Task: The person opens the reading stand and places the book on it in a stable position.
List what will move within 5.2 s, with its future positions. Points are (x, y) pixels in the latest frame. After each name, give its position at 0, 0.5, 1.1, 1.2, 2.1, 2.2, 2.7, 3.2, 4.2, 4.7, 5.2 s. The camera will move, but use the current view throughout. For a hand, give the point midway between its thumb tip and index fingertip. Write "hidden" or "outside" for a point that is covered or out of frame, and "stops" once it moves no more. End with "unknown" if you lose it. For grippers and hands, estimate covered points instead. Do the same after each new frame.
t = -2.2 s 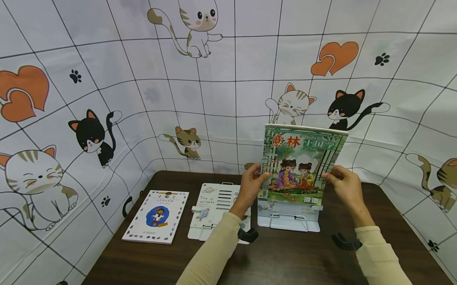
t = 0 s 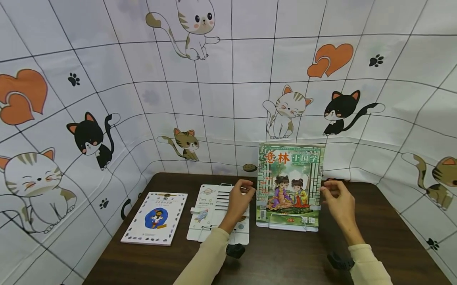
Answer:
left hand: (251, 186) (226, 195) (202, 216) (200, 220) (200, 237) (199, 237) (199, 236) (199, 237) (196, 200) (193, 199) (191, 195)
right hand: (320, 185) (291, 198) (240, 229) (237, 233) (231, 240) (231, 240) (231, 240) (231, 239) (240, 216) (240, 214) (241, 210)

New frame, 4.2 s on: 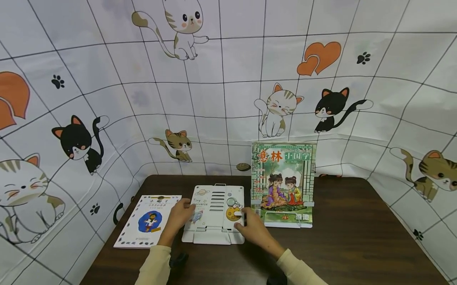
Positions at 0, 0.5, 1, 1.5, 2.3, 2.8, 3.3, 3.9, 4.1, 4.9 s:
white folding reading stand with space cartoons: (216, 211) (215, 211) (212, 206) (210, 204) (210, 203) (210, 202) (207, 203) (201, 203) stops
left hand: (190, 201) (187, 200) (185, 197) (183, 196) (182, 193) (181, 190) (183, 181) (190, 170) (196, 169) (200, 190)
right hand: (235, 216) (235, 214) (235, 210) (236, 200) (235, 194) (235, 197) (225, 206) (204, 214) (201, 215) (200, 214)

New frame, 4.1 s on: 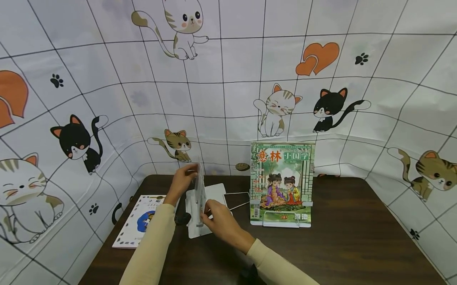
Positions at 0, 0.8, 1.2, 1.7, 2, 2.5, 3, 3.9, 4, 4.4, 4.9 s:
white folding reading stand with space cartoons: (201, 201) (201, 200) (201, 199) (200, 199) (200, 196) (203, 194) (205, 193) (213, 192) stops
left hand: (195, 169) (199, 189) (202, 196) (194, 196) (188, 194) (186, 194) (181, 192) (183, 175) stops
right hand: (201, 214) (199, 213) (199, 212) (213, 205) (218, 175) (215, 159) (219, 162) (229, 167) (230, 167) (233, 166) (215, 233)

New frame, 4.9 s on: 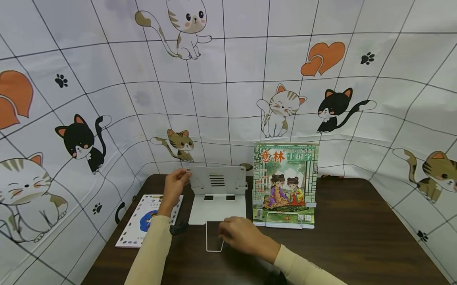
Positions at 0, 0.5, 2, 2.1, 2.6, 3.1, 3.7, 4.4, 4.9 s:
white folding reading stand with space cartoons: (218, 192) (218, 193) (217, 192) (217, 193) (217, 196) (217, 196) (218, 196) (215, 199) (215, 204)
left hand: (188, 173) (189, 174) (187, 177) (187, 178) (187, 184) (188, 183) (187, 184) (187, 198) (200, 212)
right hand: (218, 234) (218, 247) (222, 209) (222, 209) (222, 209) (228, 201) (236, 179) (234, 172) (229, 167)

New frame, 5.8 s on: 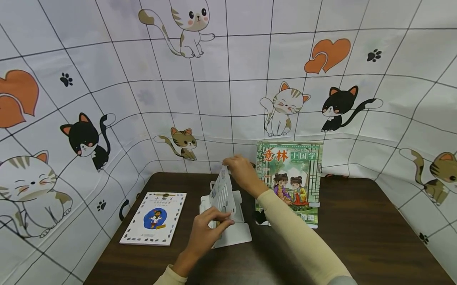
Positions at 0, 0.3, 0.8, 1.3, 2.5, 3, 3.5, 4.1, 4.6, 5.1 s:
white folding reading stand with space cartoons: (223, 206) (223, 206) (222, 205) (223, 205) (218, 205) (216, 201) (217, 195) stops
left hand: (230, 219) (218, 209) (209, 181) (214, 172) (206, 176) (199, 176) (194, 178) (192, 180) stops
right hand: (223, 164) (230, 170) (239, 205) (227, 224) (229, 216) (238, 204) (241, 190) (243, 181) stops

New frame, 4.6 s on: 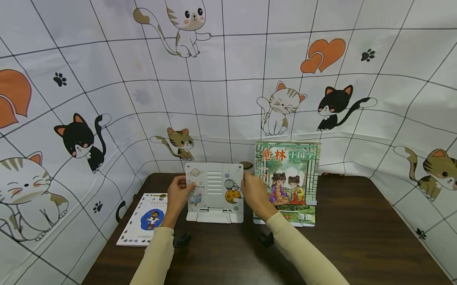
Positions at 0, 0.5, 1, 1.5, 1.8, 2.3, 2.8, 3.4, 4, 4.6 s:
white book with blue circle picture: (151, 219) (151, 219) (151, 219) (151, 219) (151, 219) (156, 219) (160, 220) (154, 218) (160, 209) (191, 195)
left hand: (189, 180) (186, 181) (173, 193) (152, 202) (141, 209) (139, 212) (140, 212) (131, 209) (135, 199) (168, 184)
right hand: (240, 179) (240, 181) (218, 203) (192, 220) (185, 222) (178, 223) (181, 224) (181, 221) (181, 209) (210, 197)

